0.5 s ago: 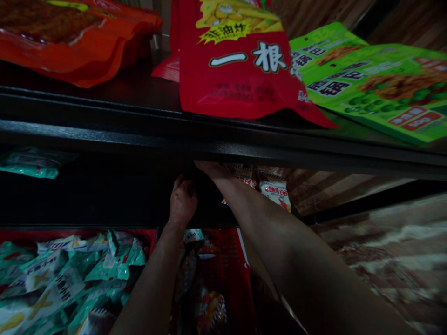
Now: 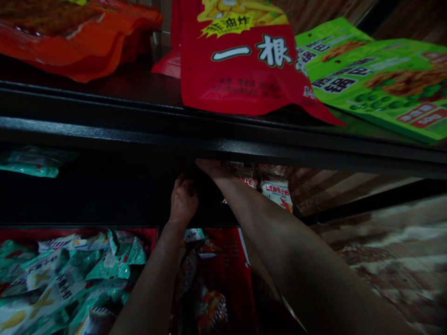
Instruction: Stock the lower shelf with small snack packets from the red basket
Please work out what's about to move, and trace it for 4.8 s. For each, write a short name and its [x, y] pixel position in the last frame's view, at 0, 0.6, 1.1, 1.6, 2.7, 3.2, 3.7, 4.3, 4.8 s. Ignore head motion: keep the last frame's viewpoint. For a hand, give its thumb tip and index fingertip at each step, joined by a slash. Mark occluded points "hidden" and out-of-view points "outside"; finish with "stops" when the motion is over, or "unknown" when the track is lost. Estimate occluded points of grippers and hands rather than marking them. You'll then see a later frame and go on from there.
left hand: [191, 189]/[194, 181] [185, 194]/[191, 188] [191, 319]/[199, 289] [192, 319]/[189, 314] unknown
right hand: [201, 154]/[194, 150] [208, 188]/[201, 172] unknown

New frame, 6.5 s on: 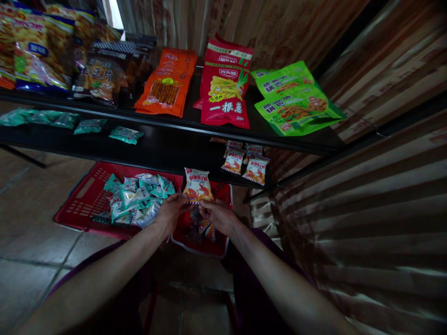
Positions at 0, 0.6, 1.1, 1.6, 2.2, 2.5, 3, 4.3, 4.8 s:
white and orange shrimp snack packet: [198, 186] [202, 194] [202, 194] [204, 193] [201, 193] [195, 192] [185, 186] [182, 196] [189, 189]
left hand: [189, 195]/[186, 197] [190, 200]/[186, 199] [200, 210]/[200, 210] [194, 204]/[189, 196] [203, 215]/[197, 190] [195, 204]/[192, 190] [185, 192]/[183, 179] [174, 176]/[170, 180] [172, 176]/[170, 178]
right hand: [199, 201]/[202, 199] [219, 182]/[216, 185] [222, 183]/[223, 185] [223, 183]/[224, 185] [210, 185]/[209, 187] [203, 190]/[201, 187] [199, 196]/[199, 196] [199, 205]/[198, 202] [205, 198]/[208, 198]

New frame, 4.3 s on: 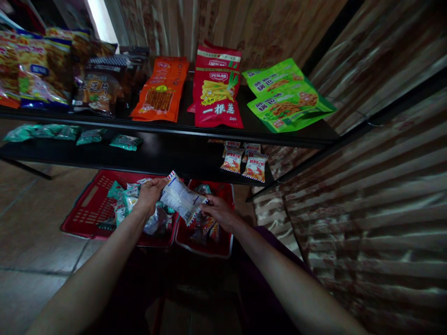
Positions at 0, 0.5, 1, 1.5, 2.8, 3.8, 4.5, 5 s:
white and orange shrimp snack packet: [182, 198] [188, 191] [186, 190] [186, 189] [187, 192] [190, 187] [184, 195] [193, 187]
right hand: [199, 206]/[198, 203] [205, 199]/[208, 199] [196, 206]/[197, 201] [198, 203]/[199, 196] [198, 201]/[193, 189] [199, 200]/[200, 195] [191, 209]/[193, 205] [196, 203]/[197, 197]

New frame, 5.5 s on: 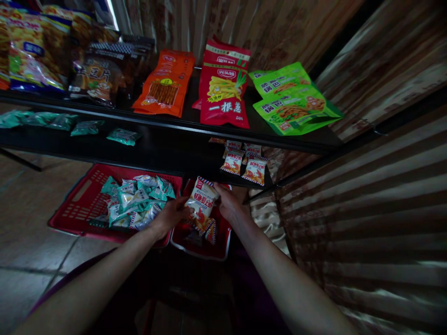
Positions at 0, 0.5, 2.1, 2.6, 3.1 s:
white and orange shrimp snack packet: [201, 201] [204, 204] [219, 176] [212, 177] [212, 163]
left hand: [196, 210]/[195, 202] [199, 212]/[198, 208] [215, 189]/[210, 180] [211, 194]/[208, 185] [209, 176]/[206, 168]
right hand: [213, 182]/[213, 184] [219, 179]/[217, 180] [223, 191]/[226, 185] [217, 192]/[219, 186] [218, 175]/[220, 170]

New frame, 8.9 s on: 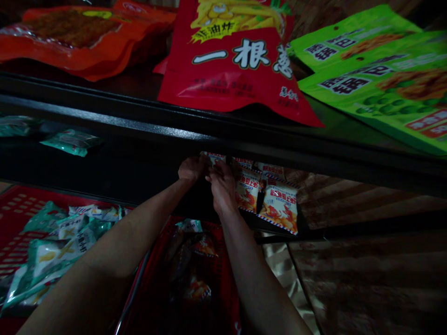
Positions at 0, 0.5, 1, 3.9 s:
left hand: [205, 156]/[202, 165] [207, 161]/[203, 166] [206, 160]/[203, 163] [215, 151]/[211, 149]

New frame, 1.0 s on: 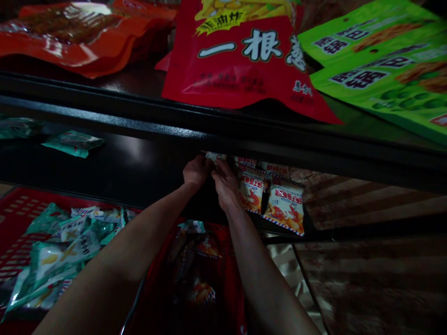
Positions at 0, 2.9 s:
left hand: [209, 160]/[205, 164] [218, 151]/[213, 148]
right hand: [213, 172]/[216, 160] [213, 175]/[209, 165]

